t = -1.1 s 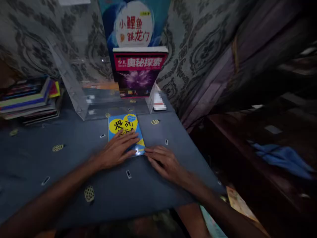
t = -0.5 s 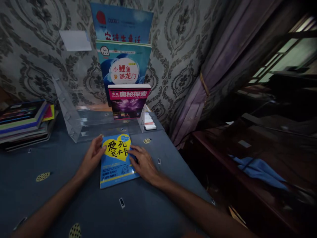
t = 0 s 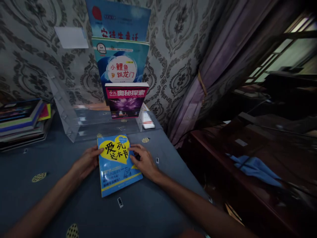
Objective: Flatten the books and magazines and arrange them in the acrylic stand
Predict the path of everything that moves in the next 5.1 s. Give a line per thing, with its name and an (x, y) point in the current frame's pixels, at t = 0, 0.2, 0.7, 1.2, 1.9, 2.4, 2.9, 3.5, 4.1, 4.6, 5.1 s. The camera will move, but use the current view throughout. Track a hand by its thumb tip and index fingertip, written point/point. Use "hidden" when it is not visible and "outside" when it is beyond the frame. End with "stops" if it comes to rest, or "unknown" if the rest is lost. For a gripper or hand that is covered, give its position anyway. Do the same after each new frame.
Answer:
blue book with yellow heart: (118, 164) (119, 162) (117, 146) (122, 162) (122, 162) (122, 159) (122, 159) (122, 160) (122, 155) stops
left hand: (106, 150)/(108, 144) (109, 150)/(109, 144) (103, 158)/(108, 145) (101, 182)/(123, 170) (108, 150)/(114, 144) (108, 150)/(113, 143) (109, 150)/(112, 142) (131, 190)/(139, 174) (131, 180)/(138, 166) (125, 156)/(129, 144) (128, 149)/(131, 140)
right hand: (131, 156)/(126, 149) (130, 154)/(130, 142) (133, 144)/(129, 138) (139, 157)/(129, 155) (126, 146)/(123, 138) (126, 146)/(124, 137) (126, 145)/(123, 137) (127, 144)/(124, 137) (128, 145)/(123, 139) (131, 143)/(125, 135) (132, 138)/(127, 131)

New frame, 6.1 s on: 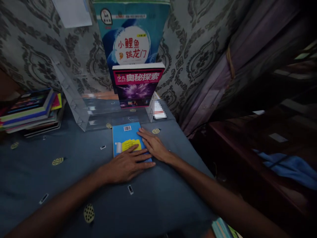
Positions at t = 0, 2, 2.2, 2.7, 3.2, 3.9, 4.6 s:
blue book with yellow heart: (131, 145) (136, 181) (133, 171) (132, 143) (140, 141) (133, 78) (136, 84)
left hand: (142, 169)/(155, 166) (115, 203)/(130, 201) (119, 187)/(120, 161) (120, 149)/(122, 144) (122, 142)/(122, 129) (122, 88)/(114, 80) (122, 91)/(120, 87)
right hand: (142, 139)/(135, 133) (168, 215)/(154, 194) (157, 182)/(152, 162) (145, 148)/(143, 148) (151, 142)/(145, 137) (148, 89)/(145, 86) (148, 91)/(148, 89)

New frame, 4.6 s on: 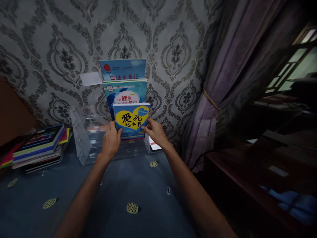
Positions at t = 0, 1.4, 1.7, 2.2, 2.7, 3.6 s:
left hand: (120, 128)/(119, 124) (120, 131)/(118, 130) (119, 131)/(118, 130) (119, 131)/(118, 130) (119, 127)/(114, 116) (117, 128)/(115, 117)
right hand: (142, 127)/(142, 125) (143, 125)/(142, 119) (143, 125)/(141, 122) (143, 125)/(141, 119) stops

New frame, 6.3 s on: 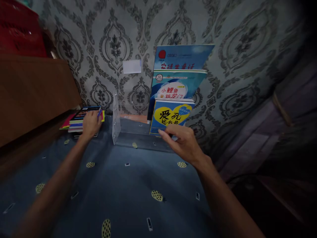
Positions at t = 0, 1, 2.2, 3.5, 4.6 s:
black book with colorful pictures: (87, 114) (86, 118) (94, 167) (151, 187) (156, 183)
left hand: (101, 116)/(100, 111) (88, 126)/(89, 121) (92, 180)/(99, 166) (142, 174)/(143, 162) (141, 165)/(147, 159)
right hand: (159, 131)/(168, 142) (133, 187)/(136, 189) (134, 188)/(137, 189) (158, 161)/(155, 159) (162, 164)/(156, 156)

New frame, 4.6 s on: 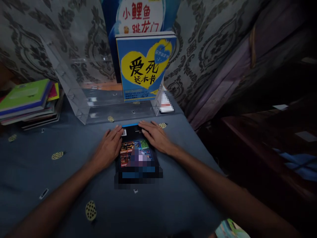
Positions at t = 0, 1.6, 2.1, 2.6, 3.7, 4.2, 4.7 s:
left hand: (120, 139)/(126, 130) (146, 147)/(149, 137) (147, 147)/(151, 138) (149, 154)/(154, 145) (152, 168)/(160, 162) (154, 178)/(162, 169) (156, 188)/(165, 176)
right hand: (142, 131)/(135, 125) (148, 122)/(140, 122) unknown

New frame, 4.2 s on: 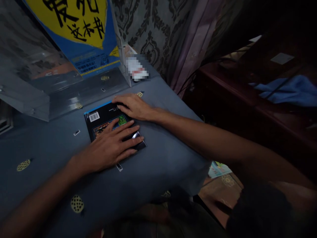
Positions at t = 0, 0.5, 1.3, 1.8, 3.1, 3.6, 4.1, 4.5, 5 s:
black book with colorful pictures: (113, 130) (113, 132) (115, 135) (110, 134) (103, 145) (102, 143) (98, 142) (97, 141) (98, 140)
left hand: (135, 150)/(144, 139) (139, 159)/(147, 145) (129, 183)/(136, 155) (131, 174)/(134, 155) (120, 189)/(116, 175) (119, 188)/(115, 176) (115, 184)/(114, 175) (114, 177)/(108, 167) (115, 173)/(109, 166)
right hand: (118, 106)/(110, 104) (117, 107)/(111, 105) (117, 115)/(111, 109) (130, 135)/(116, 126) (114, 181)/(92, 167) (106, 177)/(93, 165) (98, 174)/(87, 163) (96, 172)/(87, 159) (94, 168)/(88, 157)

